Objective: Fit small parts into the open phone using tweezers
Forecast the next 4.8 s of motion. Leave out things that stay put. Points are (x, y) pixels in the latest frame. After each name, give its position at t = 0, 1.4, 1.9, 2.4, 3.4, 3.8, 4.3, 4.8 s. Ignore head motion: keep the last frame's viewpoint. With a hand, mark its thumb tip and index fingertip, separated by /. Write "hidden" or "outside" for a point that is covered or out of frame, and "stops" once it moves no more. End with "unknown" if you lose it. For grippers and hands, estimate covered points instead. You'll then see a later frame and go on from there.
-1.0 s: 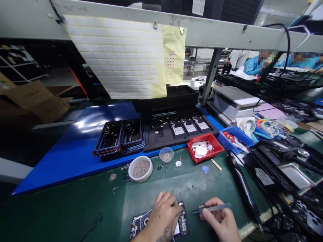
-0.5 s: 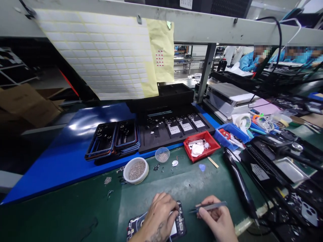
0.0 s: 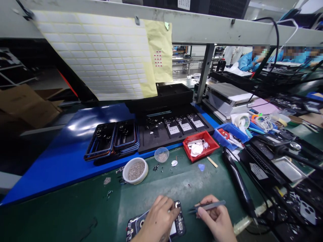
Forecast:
grey metal tweezers: (207, 206) (195, 216) (199, 211) (217, 153) (217, 198) stops
left hand: (174, 211)/(179, 215) (173, 213)/(178, 218) (171, 215)/(177, 213) (173, 210)/(176, 212) (175, 208)/(178, 212) (175, 210)/(177, 215) (173, 218)/(180, 210) (174, 221)/(182, 210)
right hand: (199, 207)/(202, 206) (187, 216)/(183, 215) (191, 209)/(188, 207) (211, 152)/(210, 148) (211, 199)/(207, 197) stops

